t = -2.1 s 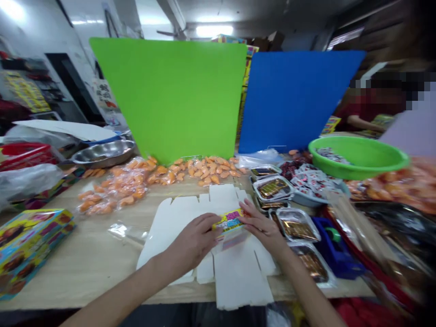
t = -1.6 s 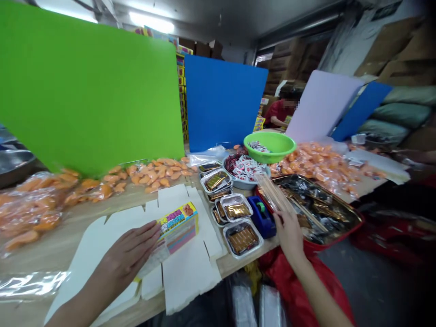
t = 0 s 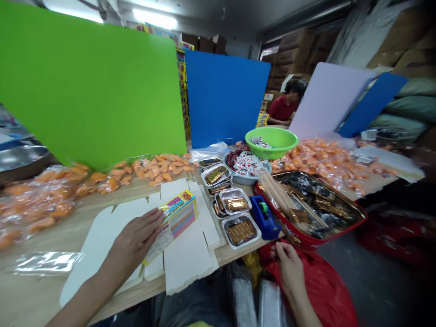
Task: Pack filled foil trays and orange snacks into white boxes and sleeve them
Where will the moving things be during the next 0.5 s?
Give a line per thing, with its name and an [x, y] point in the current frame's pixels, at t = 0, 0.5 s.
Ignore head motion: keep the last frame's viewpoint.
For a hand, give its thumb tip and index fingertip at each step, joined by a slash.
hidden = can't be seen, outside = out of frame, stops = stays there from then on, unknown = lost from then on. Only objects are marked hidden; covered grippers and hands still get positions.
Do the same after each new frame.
colorful printed snack box: [172, 223] [174, 213]
strip of clear tape: [276, 245] [180, 214]
right hand: [278, 241]/[277, 244] [177, 210]/[187, 208]

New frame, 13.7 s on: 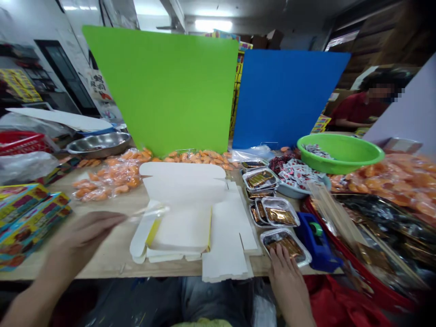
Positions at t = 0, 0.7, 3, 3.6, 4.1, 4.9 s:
filled foil tray: [286, 246] [208, 236] [178, 211] stops
orange snacks in clear wrappers: hidden hidden [95, 214] [117, 201] [119, 204] [150, 214]
right hand: [276, 266]/[271, 251] [221, 270]/[206, 258] unknown

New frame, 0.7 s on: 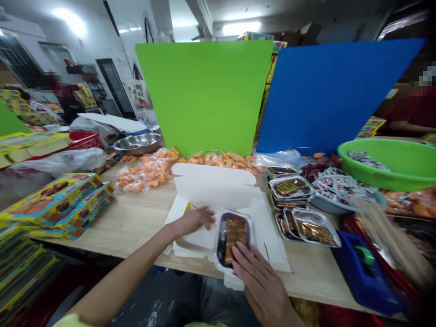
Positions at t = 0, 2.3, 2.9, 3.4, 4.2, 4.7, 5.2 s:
colorful snack box with white interior: [213, 221] [213, 221] [213, 221] [213, 221] [213, 221] [213, 221] [201, 214]
filled foil tray: [234, 240] [203, 210] stops
orange snacks in clear wrappers: hidden [133, 203] [153, 195] [153, 197] [178, 209] [183, 209] [183, 209]
left hand: [211, 222]/[213, 230] [127, 192]/[130, 192] [141, 182]/[147, 182] [143, 187]/[146, 188] [181, 208]/[178, 189] [171, 193]/[156, 181] [176, 192]/[176, 184]

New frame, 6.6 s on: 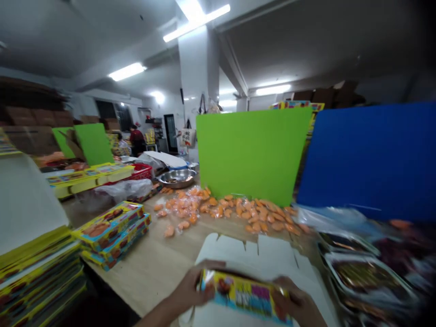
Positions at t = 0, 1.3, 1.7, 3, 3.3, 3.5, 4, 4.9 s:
colorful snack box with white interior: [245, 296] [240, 271] [242, 280] stops
left hand: [213, 297]/[218, 270] [218, 255]/[219, 252] [208, 243]/[200, 251] [208, 255]/[203, 271] [211, 258]/[216, 244] [215, 259]/[218, 257] [213, 270]/[217, 267] [222, 273]/[222, 267]

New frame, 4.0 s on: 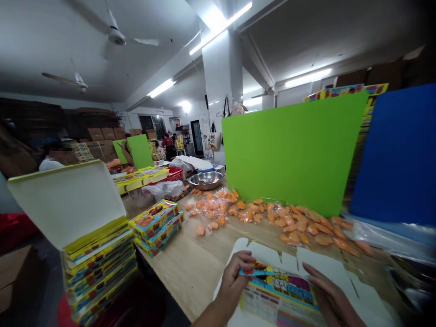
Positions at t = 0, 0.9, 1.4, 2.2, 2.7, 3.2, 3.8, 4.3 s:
colorful snack box with white interior: [279, 296] [283, 295] [295, 304] outside outside outside outside outside
left hand: [247, 275]/[251, 272] [257, 280]/[257, 273] [269, 300]/[281, 291] [310, 323]/[323, 310] outside/[321, 314] outside/[323, 315] outside/[324, 317] outside/[329, 323]

